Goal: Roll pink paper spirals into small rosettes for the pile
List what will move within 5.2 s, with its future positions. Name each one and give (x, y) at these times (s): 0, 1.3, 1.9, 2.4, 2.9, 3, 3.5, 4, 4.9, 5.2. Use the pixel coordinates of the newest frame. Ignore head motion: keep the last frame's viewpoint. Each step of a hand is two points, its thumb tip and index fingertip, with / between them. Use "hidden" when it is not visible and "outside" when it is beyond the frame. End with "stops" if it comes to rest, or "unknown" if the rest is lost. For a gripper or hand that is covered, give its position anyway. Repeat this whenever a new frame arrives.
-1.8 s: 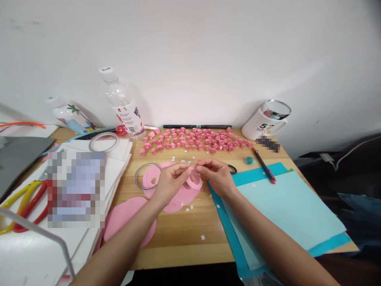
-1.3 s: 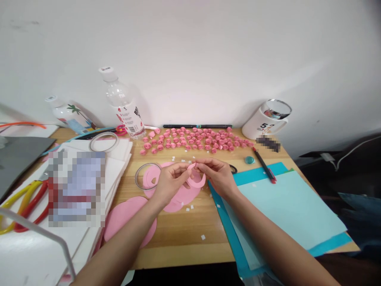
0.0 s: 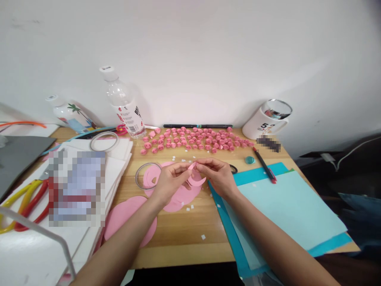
right hand: (198, 167)/(198, 162) (199, 165)/(198, 162) (197, 168)/(199, 164) (198, 166)/(198, 162) (198, 166)/(196, 163) (198, 165)/(196, 162) (196, 173)/(199, 169) (195, 171)/(195, 167) (193, 176)/(196, 171) (192, 178)/(194, 174)

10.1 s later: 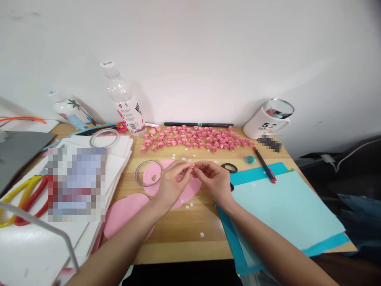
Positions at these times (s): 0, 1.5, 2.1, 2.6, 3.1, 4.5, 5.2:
pink paper spiral rosette: (192, 169) (191, 170) (191, 170) (191, 170) (189, 169) (160, 148) (159, 146)
thin white tape roll: (148, 173) (148, 173) (148, 173) (148, 173) (148, 173) (148, 173) (165, 174)
left hand: (191, 170)/(195, 167) (192, 172)/(194, 160) (192, 173)/(191, 157) (191, 174)/(190, 156) (190, 171)/(189, 154) (161, 152)/(162, 141) (160, 150)/(162, 140)
right hand: (195, 170)/(195, 166) (193, 172)/(197, 172) (192, 172)/(197, 172) (193, 172)/(197, 171) (192, 172)/(196, 173) (170, 186)/(163, 183) (168, 178)/(167, 178)

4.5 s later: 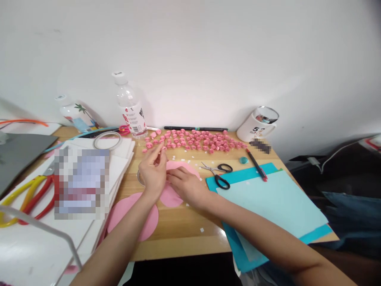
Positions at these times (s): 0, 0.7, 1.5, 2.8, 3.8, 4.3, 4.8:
pink paper spiral rosette: (163, 149) (163, 146) (179, 157) (171, 153) (160, 149) (162, 149) (168, 154)
thin white tape roll: (146, 175) (164, 175) (187, 176) hidden (172, 165) (175, 166) (180, 169)
black-handled scissors: (218, 173) (218, 173) (218, 173) (218, 173) (217, 172) (218, 158) (211, 160)
left hand: (164, 151)/(164, 142) (164, 150)/(165, 141) (181, 158)/(180, 153) (172, 152)/(171, 147) (162, 151)/(159, 145) (164, 151)/(162, 146) (170, 155)/(169, 149)
right hand: (171, 184)/(165, 182) (170, 176)/(168, 177) (196, 173)/(196, 171) unknown

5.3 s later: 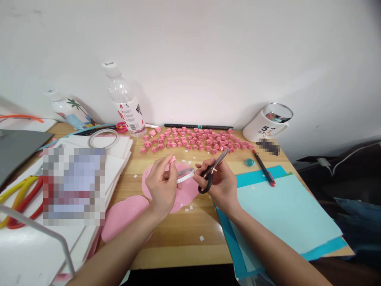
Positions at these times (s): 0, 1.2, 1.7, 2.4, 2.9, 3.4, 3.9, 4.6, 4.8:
pink paper spiral rosette: (172, 160) (163, 155) (165, 155) (185, 165) (183, 163) (184, 164) (184, 164) (189, 166) (191, 168)
thin white tape roll: (183, 175) (177, 169) (178, 170) (182, 182) (178, 182) stops
black-handled scissors: (211, 170) (192, 185) (196, 180) (228, 184) (236, 174) stops
left hand: (174, 163)/(175, 156) (165, 158)/(164, 148) (166, 159)/(165, 149) (183, 170)/(190, 161) (183, 164)/(187, 159) (183, 164)/(186, 160) (186, 165)/(187, 162) (191, 168)/(192, 165) (193, 169)/(195, 167)
right hand: (195, 178)/(206, 167) (184, 192)/(184, 175) (190, 186)/(186, 174) (234, 185)/(222, 177) (219, 173)/(219, 177) (216, 173)/(217, 177) (218, 171)/(219, 177) (195, 168)/(196, 174) (197, 169)/(198, 175)

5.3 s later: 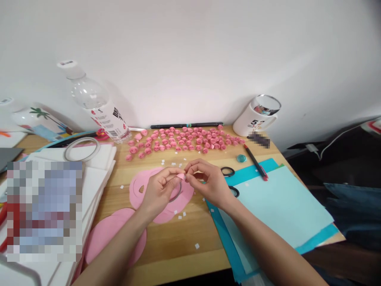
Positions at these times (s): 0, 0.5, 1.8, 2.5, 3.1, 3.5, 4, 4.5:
pink paper spiral rosette: (182, 176) (182, 177) (179, 175) (180, 175) (180, 176) (179, 176) (173, 168) (178, 172)
left hand: (183, 177)/(185, 173) (179, 179)/(185, 175) (179, 176)/(184, 173) (178, 176)/(183, 174) (179, 177)/(185, 174) (179, 176)/(185, 174) (172, 171)/(173, 165) (179, 175)/(181, 169)
right hand: (186, 175)/(189, 181) (185, 173)/(190, 169) (184, 175)/(184, 177) (184, 174)/(183, 178) (184, 178)/(183, 178) (184, 176)/(182, 177) (193, 167)/(195, 173) (187, 178)/(181, 179)

